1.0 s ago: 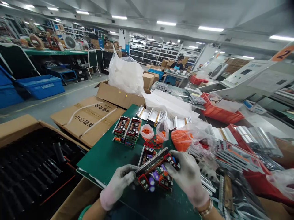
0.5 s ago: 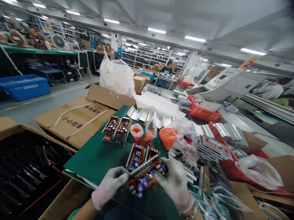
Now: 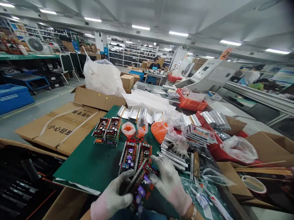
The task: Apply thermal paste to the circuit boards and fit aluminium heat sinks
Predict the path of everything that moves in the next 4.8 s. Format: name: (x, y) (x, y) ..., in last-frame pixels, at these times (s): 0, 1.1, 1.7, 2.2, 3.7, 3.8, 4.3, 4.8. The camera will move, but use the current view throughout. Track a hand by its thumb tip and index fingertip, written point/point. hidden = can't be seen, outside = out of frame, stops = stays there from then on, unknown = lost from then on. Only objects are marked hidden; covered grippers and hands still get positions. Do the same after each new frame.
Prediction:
red circuit board with purple capacitors: (142, 185) (135, 153) (143, 151) (143, 152) (131, 202) stops
white thermal paste tube: (220, 207) (220, 207) (220, 207) (219, 204) (139, 189) (141, 188) (141, 185) (147, 207)
left hand: (133, 197)/(135, 172) (131, 156)/(127, 146) (134, 158)/(132, 149) (138, 167)/(139, 157) (136, 186)/(137, 176) (136, 183)/(138, 180) (146, 199)/(142, 209) (150, 218)/(146, 193)
right hand: (150, 173)/(152, 160) (151, 175)/(157, 158) (238, 212)/(231, 202) (227, 215)/(224, 211) (149, 193)/(146, 195) (152, 195)/(148, 199) (152, 197)/(147, 197) (155, 197)/(153, 194)

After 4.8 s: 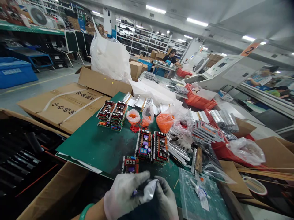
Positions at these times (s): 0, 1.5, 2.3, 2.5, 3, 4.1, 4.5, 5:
red circuit board with purple capacitors: (130, 171) (132, 184) (131, 183) (131, 185) (154, 196) (147, 188) (143, 181) (146, 187)
white thermal paste tube: (149, 190) hidden hidden (190, 184) (200, 190) (200, 190) (196, 191) (210, 197)
left hand: (152, 200)/(150, 177) outside/(130, 196) outside/(128, 196) (130, 214)/(131, 203) (140, 208)/(145, 215) (138, 180)/(130, 164) (133, 196)/(135, 180) outside/(146, 191)

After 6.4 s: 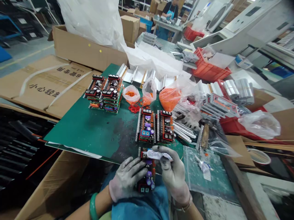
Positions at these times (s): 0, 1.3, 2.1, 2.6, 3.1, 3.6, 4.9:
red circuit board with purple capacitors: (147, 170) (147, 169) (148, 163) stops
white thermal paste tube: (158, 155) (160, 152) (171, 173) (174, 193) (166, 197) (170, 176) (167, 196)
left hand: (148, 194)/(147, 170) (148, 193)/(147, 171) (150, 184)/(156, 185) (143, 180)/(143, 186) (139, 177)/(140, 183) (140, 174)/(144, 174) (131, 183)/(134, 187)
right hand: (162, 158)/(157, 150) (163, 152)/(160, 147) (183, 167)/(173, 162) (188, 200)/(183, 188) (180, 209)/(174, 191) (177, 178)/(172, 166) (183, 209)/(174, 189)

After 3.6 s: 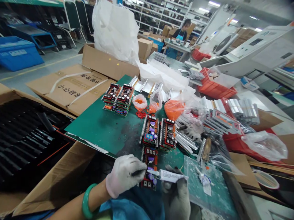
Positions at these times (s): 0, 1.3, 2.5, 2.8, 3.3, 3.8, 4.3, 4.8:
white thermal paste tube: (169, 176) (165, 190) (134, 160) (145, 169) (143, 174) (142, 174) (145, 178) (145, 175)
thin wooden pick: (181, 170) (181, 170) (179, 169) (179, 169) (169, 179) (165, 178) (163, 179) (166, 174)
left hand: (142, 169)/(146, 170) (135, 174)/(137, 179) (147, 163)/(142, 164) (151, 171)/(152, 169) (144, 174)/(146, 173) (144, 175)/(146, 173) (149, 180)/(149, 181) (148, 183)/(149, 181)
right hand: (176, 180)/(172, 170) (179, 203)/(172, 187) (184, 169)/(180, 164) (185, 171)/(181, 171) (175, 180)/(171, 180) (172, 178)/(167, 177) (167, 179)/(165, 180) (170, 174)/(168, 174)

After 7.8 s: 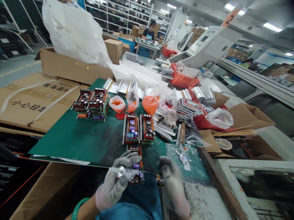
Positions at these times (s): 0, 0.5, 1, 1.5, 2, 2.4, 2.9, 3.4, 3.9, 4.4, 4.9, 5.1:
red circuit board with purple capacitors: (135, 164) (135, 164) (135, 165) (135, 171) stops
white thermal paste tube: (125, 173) (134, 178) (166, 155) (150, 153) (140, 152) (144, 153) (149, 154) (148, 154) (151, 156) (151, 165) (136, 168) (129, 169)
left hand: (126, 174)/(133, 164) (131, 187)/(135, 176) (137, 188)/(132, 176) (138, 192)/(133, 168) (138, 191)/(134, 170) (138, 190)/(134, 170) (137, 190)/(133, 169) (137, 189)/(134, 169) (137, 189)/(134, 168) (138, 191)/(133, 168) (136, 187)/(133, 168) (128, 179)/(133, 167)
right hand: (163, 162)/(159, 158) (137, 186)/(128, 175) (174, 156)/(167, 148) (154, 153)/(151, 148) (144, 152)/(140, 149) (147, 153)/(143, 150) (152, 155)/(148, 151) (151, 157)/(148, 152) (154, 158)/(152, 153) (157, 173)/(154, 167) (139, 183)/(133, 181) (128, 184)/(123, 185)

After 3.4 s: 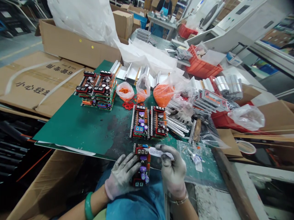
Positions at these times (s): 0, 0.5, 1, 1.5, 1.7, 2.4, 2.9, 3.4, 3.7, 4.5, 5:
white thermal paste tube: (159, 153) (163, 155) (162, 164) (145, 167) (138, 166) (169, 154) (161, 152) (171, 172) (155, 184) (162, 207) (139, 208)
left hand: (143, 185)/(140, 164) (143, 184)/(140, 163) (144, 186)/(140, 163) (143, 183)/(140, 163) (135, 174)/(139, 162) (143, 185)/(140, 164) stops
right hand: (163, 156)/(159, 150) (166, 158)/(163, 152) (168, 174)/(165, 167) (148, 185)/(141, 181) (136, 185)/(130, 184) (179, 158)/(176, 152) (167, 155)/(162, 149) (182, 176)/(177, 169) (165, 190)/(159, 183) outside/(167, 214) outside

